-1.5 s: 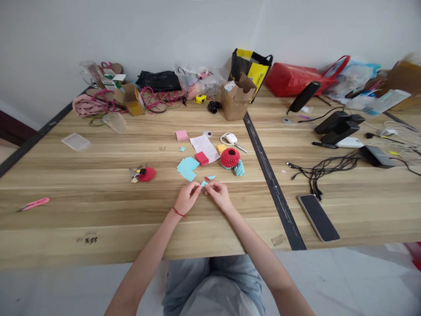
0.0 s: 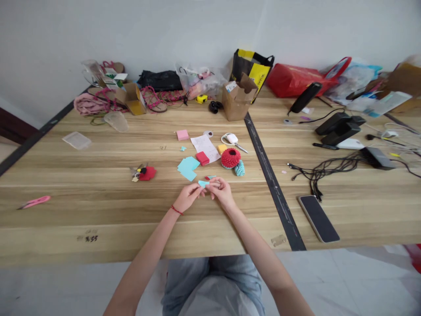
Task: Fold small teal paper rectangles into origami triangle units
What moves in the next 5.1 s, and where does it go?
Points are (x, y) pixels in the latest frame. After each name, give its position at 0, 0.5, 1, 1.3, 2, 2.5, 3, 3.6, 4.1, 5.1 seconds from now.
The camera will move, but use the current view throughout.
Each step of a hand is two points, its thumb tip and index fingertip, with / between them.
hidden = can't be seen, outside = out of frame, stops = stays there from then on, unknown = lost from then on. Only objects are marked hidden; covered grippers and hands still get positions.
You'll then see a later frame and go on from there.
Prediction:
left hand: (204, 188)/(204, 194) (202, 189)/(203, 192) (201, 185)/(200, 192) (201, 186)/(200, 192) (202, 187)/(200, 193) (202, 188)/(201, 193) (202, 187)/(200, 194) (203, 190)/(201, 196) (202, 189)/(206, 185) (200, 190)/(203, 189)

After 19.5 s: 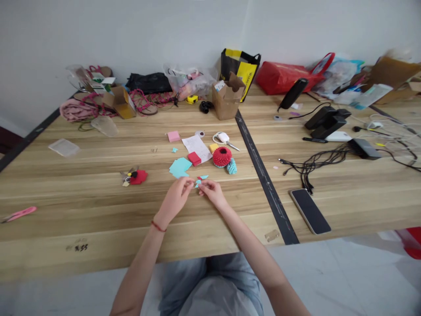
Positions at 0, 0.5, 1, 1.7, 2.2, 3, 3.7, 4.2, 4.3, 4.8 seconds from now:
left hand: (193, 188)/(195, 186) (197, 184)/(197, 186) (198, 188)/(200, 186) (201, 190)/(205, 185) (196, 185)/(198, 184) (196, 185)/(199, 184) (197, 185)/(198, 183) (196, 185)/(200, 181) stops
right hand: (198, 185)/(198, 186) (197, 187)/(198, 187) (198, 187)/(198, 187) (206, 179)/(205, 180) (201, 183)/(201, 183) stops

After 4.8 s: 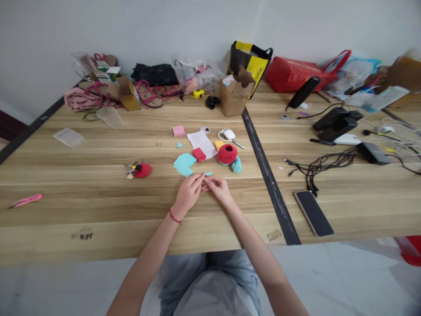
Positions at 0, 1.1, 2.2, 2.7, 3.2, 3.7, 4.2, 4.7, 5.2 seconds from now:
small teal origami paper: hidden (203, 181) (214, 172) (207, 176) (206, 178) (207, 178) (206, 177) (203, 182) (205, 183)
stack of red and teal origami triangles: (208, 174) (208, 174) (208, 175) (202, 184) (200, 178) (197, 180) (197, 179) (194, 183) (197, 183)
right hand: (205, 180)/(202, 181) (204, 183)/(206, 184) (217, 172)/(216, 171) (211, 177)/(211, 175) (206, 182)/(207, 177) (209, 177)/(209, 176) (208, 179)/(207, 177) (206, 182)/(203, 182) (206, 184)/(206, 183)

